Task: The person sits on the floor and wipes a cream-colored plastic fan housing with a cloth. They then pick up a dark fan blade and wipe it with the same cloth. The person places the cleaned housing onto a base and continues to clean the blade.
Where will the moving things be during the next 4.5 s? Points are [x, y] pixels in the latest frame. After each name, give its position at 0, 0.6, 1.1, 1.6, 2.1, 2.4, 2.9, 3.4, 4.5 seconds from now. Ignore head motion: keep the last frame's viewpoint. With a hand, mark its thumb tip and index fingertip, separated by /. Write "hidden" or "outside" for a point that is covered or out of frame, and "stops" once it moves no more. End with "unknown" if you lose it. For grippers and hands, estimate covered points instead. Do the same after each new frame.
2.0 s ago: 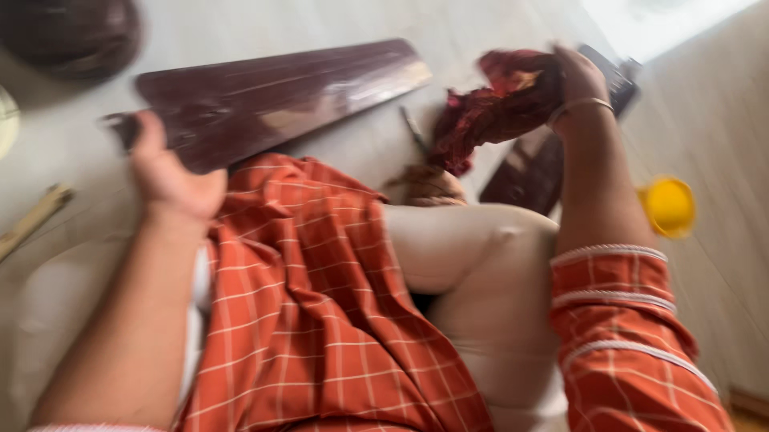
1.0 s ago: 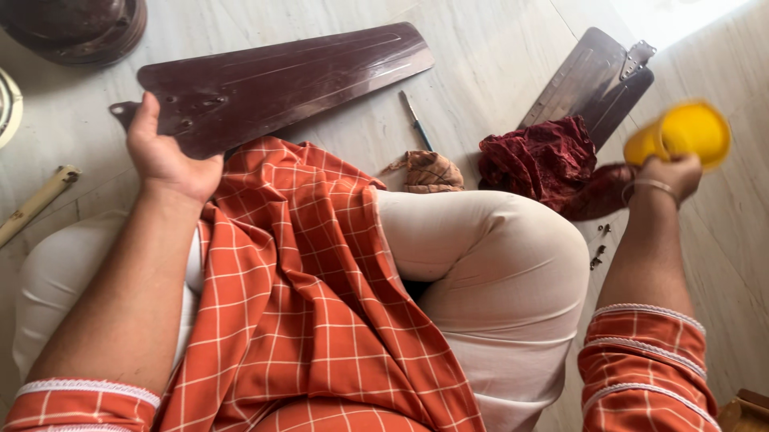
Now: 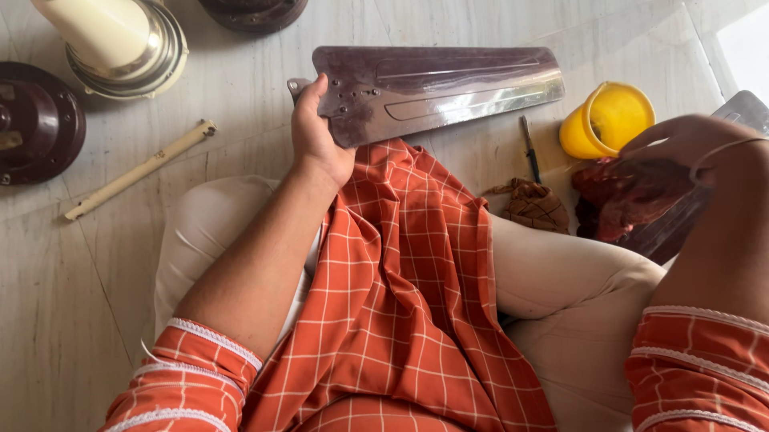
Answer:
dark red cloth: [622, 194] [586, 185] [586, 185] [584, 185] [583, 185] [585, 188] [587, 192] [581, 195] [591, 179]
right hand: [641, 157]/[628, 150] [595, 126]/[590, 126] [592, 124]/[612, 117] [602, 124]/[623, 107] [599, 119]/[620, 105] [605, 110]/[632, 97] [619, 88]/[617, 114] [595, 98]/[602, 126] [598, 103]/[628, 73]

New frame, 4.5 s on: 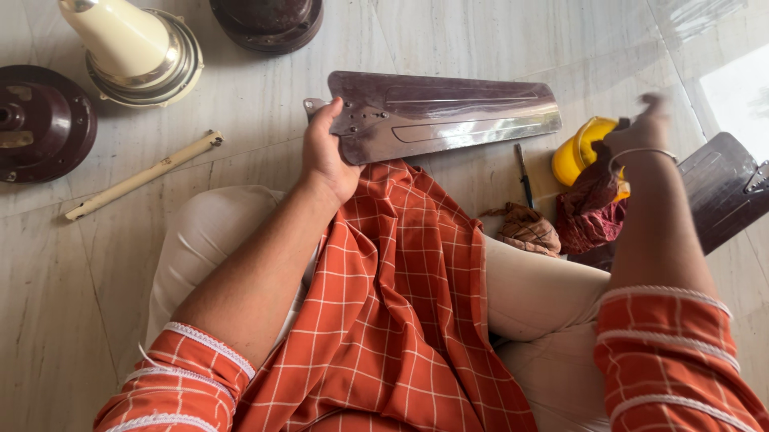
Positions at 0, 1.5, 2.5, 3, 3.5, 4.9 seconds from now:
dark maroon fan blade: [441, 115] [431, 108] [444, 107] [434, 105] [434, 104] [464, 108]
dark red cloth: [591, 206] [460, 176] [484, 178] [483, 173] [482, 178] [469, 182]
left hand: [334, 101]/[356, 99] [303, 90]/[356, 101] [343, 94]/[329, 84] [325, 89]/[332, 76] [319, 89]/[340, 75] [329, 94]/[397, 98]
right hand: [601, 133]/[630, 107] [351, 147]/[340, 133] [400, 126]/[400, 116] [423, 112]/[422, 93] [418, 127]/[408, 112] [379, 132]/[366, 113]

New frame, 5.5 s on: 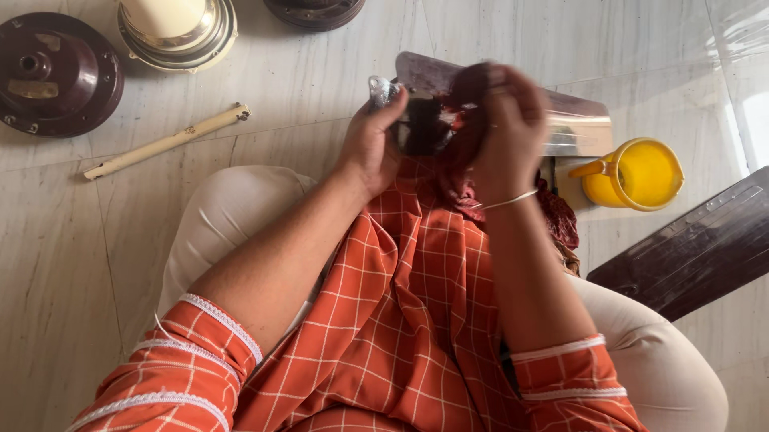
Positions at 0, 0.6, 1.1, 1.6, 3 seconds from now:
dark maroon fan blade: [505, 114] [499, 118] [504, 123] [509, 118] [490, 121]
dark red cloth: [471, 156] [522, 193] [523, 198] [526, 196] [505, 194]
left hand: [401, 93]/[418, 99] [395, 95]/[413, 84] [407, 108]/[406, 79] [411, 121]/[410, 80] [391, 106]/[393, 75]
right hand: [495, 96]/[498, 78] [446, 99]/[437, 73] [472, 83]/[458, 64] [479, 88]/[465, 60] [478, 106]/[477, 86]

